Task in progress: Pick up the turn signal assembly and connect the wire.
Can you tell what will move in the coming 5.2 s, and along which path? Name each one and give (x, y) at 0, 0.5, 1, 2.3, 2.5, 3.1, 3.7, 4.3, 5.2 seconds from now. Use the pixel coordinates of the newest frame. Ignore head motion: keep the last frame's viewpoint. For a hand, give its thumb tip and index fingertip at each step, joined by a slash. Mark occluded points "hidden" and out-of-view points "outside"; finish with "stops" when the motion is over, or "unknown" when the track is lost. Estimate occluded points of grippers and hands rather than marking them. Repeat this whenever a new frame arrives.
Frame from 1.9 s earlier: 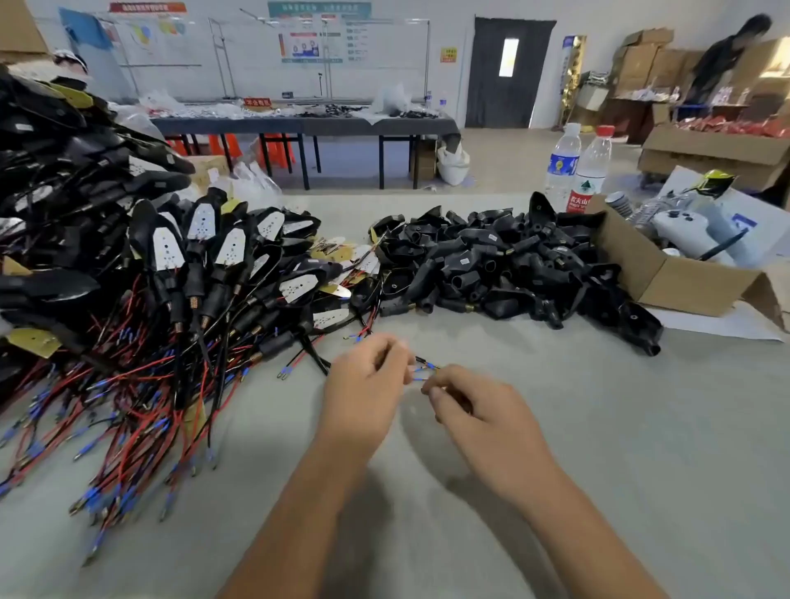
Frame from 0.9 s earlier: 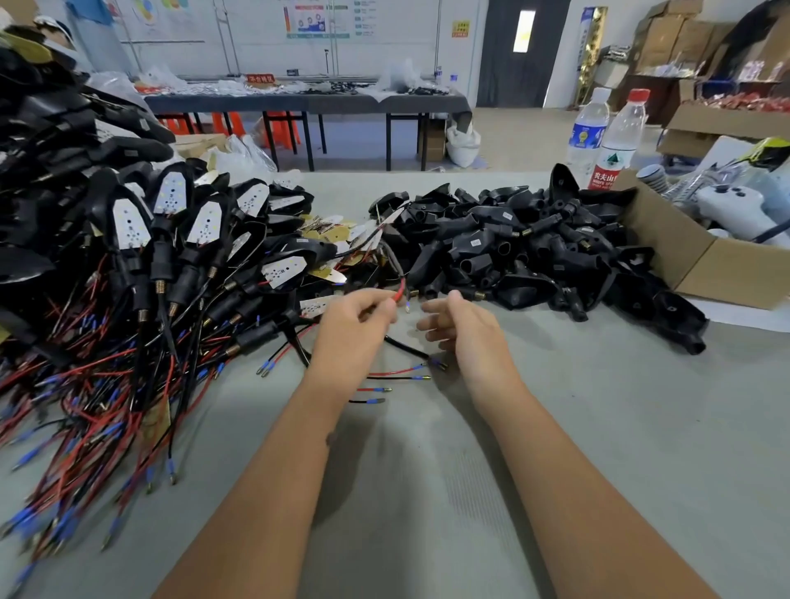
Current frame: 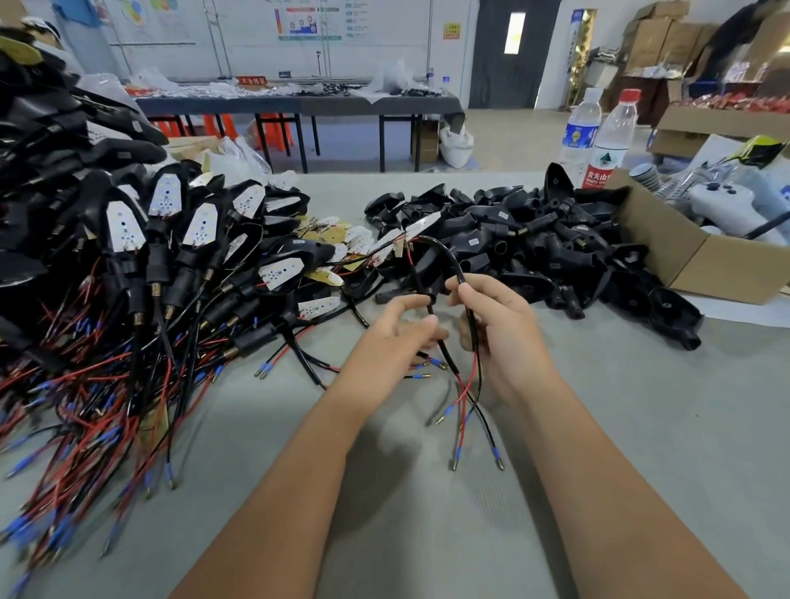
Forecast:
white LED board with black cable: (454, 263) (492, 256) (474, 300) (526, 276) (534, 274) (531, 283) (545, 301) (570, 334) (538, 336)
black turn signal housing: hidden hidden hidden hidden hidden (519, 297) (444, 337) (446, 336) (423, 308)
black cable with blue-tipped leads: (426, 303) (378, 309) (385, 300) (372, 295) stops
left hand: (432, 316)/(437, 304) (395, 322)/(416, 311) (382, 318)/(398, 305) (397, 319)/(410, 336) (397, 314)/(403, 329) (415, 320)/(430, 327) (424, 318)/(440, 311) (421, 341)/(426, 316) (416, 312)/(398, 279)
right hand: (460, 288)/(444, 285) (494, 283)/(479, 277) (484, 307)/(463, 312) (526, 272)/(519, 270) (545, 265)/(538, 255) (516, 305)/(524, 291) (446, 316)/(431, 303) (464, 300)/(455, 309) (439, 284)/(420, 302)

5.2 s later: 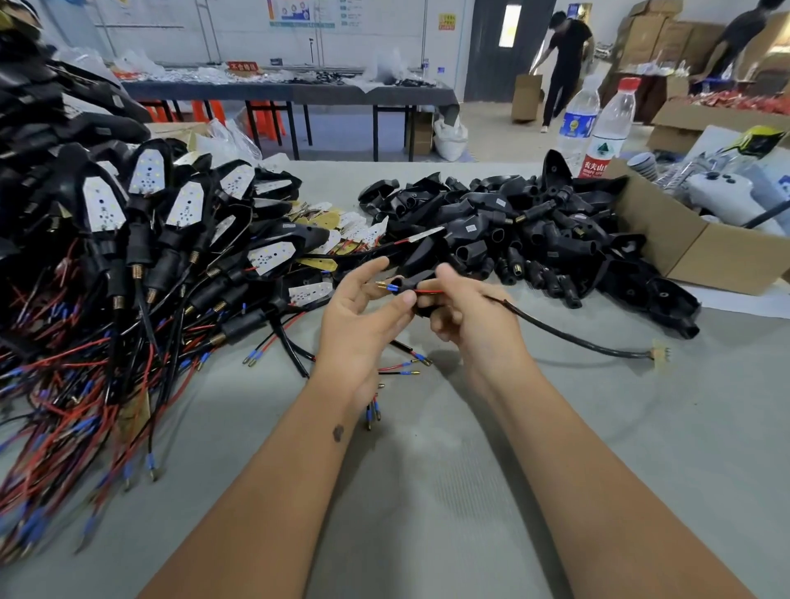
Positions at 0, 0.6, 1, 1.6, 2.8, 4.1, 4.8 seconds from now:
white LED board with black cable: (537, 324) (527, 313) (476, 281) (428, 275) (387, 271) (361, 269) (381, 291)
black turn signal housing: (420, 294) (421, 300) (404, 274) (399, 274) (367, 272) (425, 335) (470, 353)
left hand: (412, 298)/(393, 263) (400, 279)/(421, 274) (336, 267)/(362, 265) (334, 265)/(360, 259) (318, 267)/(329, 268) (384, 281)/(408, 282) (290, 263)/(319, 253)
right hand: (437, 269)/(417, 287) (429, 280)/(429, 304) (449, 275)/(445, 276) (477, 272)/(469, 272) (457, 293)/(455, 290) (406, 317)/(404, 306) (449, 350)/(442, 347)

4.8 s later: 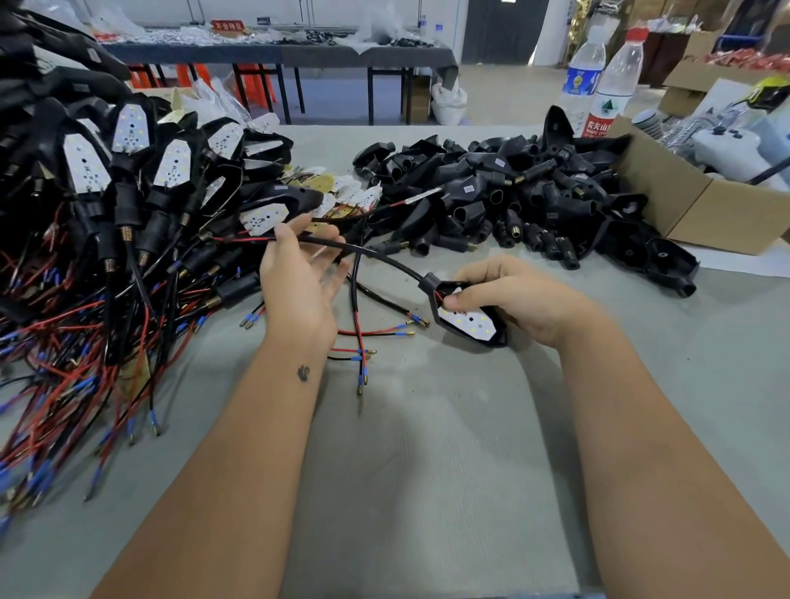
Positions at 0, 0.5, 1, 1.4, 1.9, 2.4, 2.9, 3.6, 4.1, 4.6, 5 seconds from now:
white LED board with black cable: (377, 254) (387, 264) (389, 303) (413, 301) (415, 318) (375, 333) (378, 352) (376, 354) (379, 358) (380, 363) (381, 355)
black turn signal housing: (467, 315) (454, 350) (387, 389) (391, 394) (416, 437) (461, 436) (457, 433) (455, 431) (453, 444) (453, 455) (452, 457)
black rubber stem with brass thread: (453, 245) (453, 245) (453, 245) (453, 245) (453, 245) (453, 245) (447, 249) (478, 231) (451, 236) (432, 249) (417, 251)
left hand: (283, 227)/(312, 216) (351, 231)/(373, 239) (388, 253)/(416, 265) (389, 245)/(410, 260) (351, 226)/(368, 225) (348, 246)/(350, 221) (379, 236)/(384, 242) (411, 252)/(412, 254) (401, 242)/(409, 256) (411, 242)/(420, 252) (391, 234)/(402, 271)
right hand: (445, 312)/(439, 310) (431, 344)/(436, 344) (416, 264)/(420, 288) (418, 248)/(409, 261) (392, 271)/(389, 287) (454, 250)/(465, 243) (448, 251)/(456, 245) (478, 221)/(473, 229) (446, 234)/(446, 233) (427, 248)/(419, 230) (450, 244)/(442, 240)

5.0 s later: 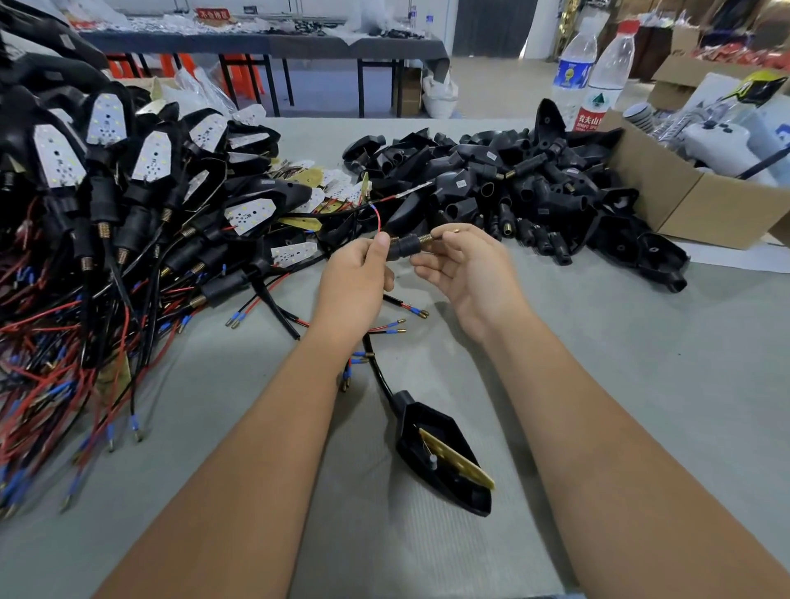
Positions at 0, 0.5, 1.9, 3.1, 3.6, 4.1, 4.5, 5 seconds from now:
white LED board with black cable: (370, 352) (373, 332) (410, 324) (408, 321) (416, 324) (417, 330) (417, 335) (396, 333)
black turn signal housing: (443, 455) (445, 459) (442, 457) (445, 456) (449, 464) (455, 468) (467, 477) (465, 475)
black rubber stem with brass thread: (406, 246) (412, 250) (424, 241) (422, 238) (419, 238) (418, 239) (423, 239) (424, 233)
left hand: (380, 228)/(392, 266) (362, 231)/(379, 220) (373, 236)/(380, 247) (375, 225)/(376, 232) (378, 230)/(390, 236) (379, 234)/(386, 236) (402, 261)/(405, 231) (395, 245)/(403, 240)
right hand: (440, 238)/(432, 234) (433, 242)/(438, 236) (446, 238)/(453, 234) (436, 236)/(448, 233) (433, 236)/(446, 233) (418, 244)/(423, 226) (429, 233)/(437, 231) (438, 215)/(425, 227)

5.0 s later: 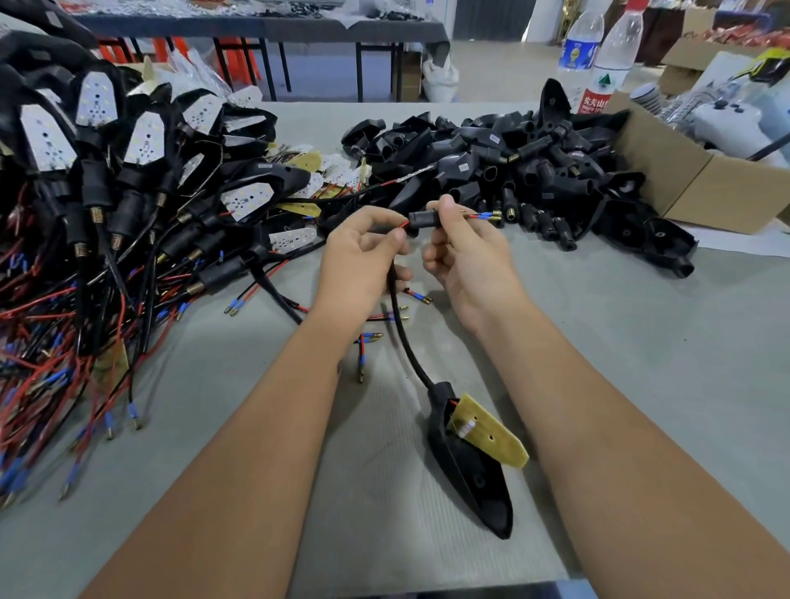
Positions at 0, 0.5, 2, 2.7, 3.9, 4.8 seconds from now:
white LED board with black cable: (399, 321) (381, 317) (374, 292) (374, 293) (389, 272) (395, 262)
black turn signal housing: (469, 463) (437, 438) (366, 446) (367, 448) (357, 407) (360, 407)
black rubber stem with brass thread: (427, 219) (450, 215) (421, 227) (420, 234) (467, 215) (436, 221)
left hand: (397, 232)/(405, 226) (388, 239)/(405, 226) (378, 235)/(402, 234) (364, 207)/(392, 219) (409, 245)/(413, 238) (403, 234)/(404, 226)
right hand: (441, 201)/(428, 213) (489, 199)/(445, 195) (447, 208)/(437, 203) (415, 230)/(418, 241) (451, 211)/(453, 216) (425, 218)/(422, 222)

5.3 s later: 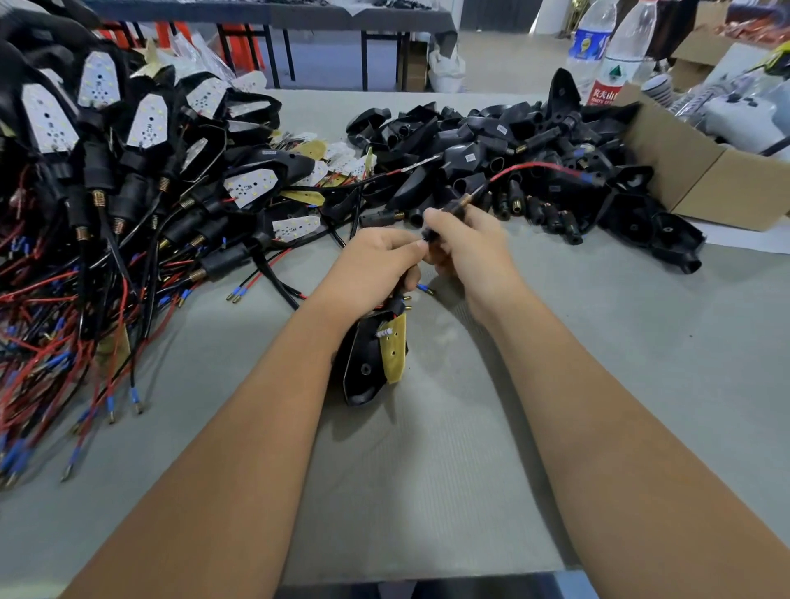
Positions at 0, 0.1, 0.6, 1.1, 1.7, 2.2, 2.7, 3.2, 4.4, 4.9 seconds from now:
white LED board with black cable: (420, 247) (421, 243) (448, 228) (470, 190) (528, 211) (515, 205) (513, 211) (498, 201) (489, 217) (487, 217)
black turn signal housing: (368, 353) (368, 351) (391, 311) (392, 305) (404, 241) (391, 226) (392, 232) (383, 228) (355, 217) (357, 211)
black rubber stem with brass thread: (446, 217) (443, 215) (492, 204) (446, 215) (499, 215) (482, 205) (482, 210) (466, 205) (434, 213) (438, 210)
left hand: (419, 243)/(435, 263) (419, 241)/(436, 258) (424, 244)/(433, 262) (419, 229)/(429, 245) (416, 244)/(399, 232) (382, 214)/(393, 222) (398, 215)/(405, 225) (381, 220)/(341, 213) (343, 198)/(336, 212) (339, 201)/(351, 208)
right hand: (427, 213)/(433, 226) (423, 209)/(430, 226) (478, 190)/(470, 204) (425, 204)/(429, 225) (490, 195)/(485, 209) (459, 192)/(459, 203) (422, 229)/(449, 200) (442, 199)/(442, 200) (481, 208)/(477, 209) (487, 218)/(476, 207)

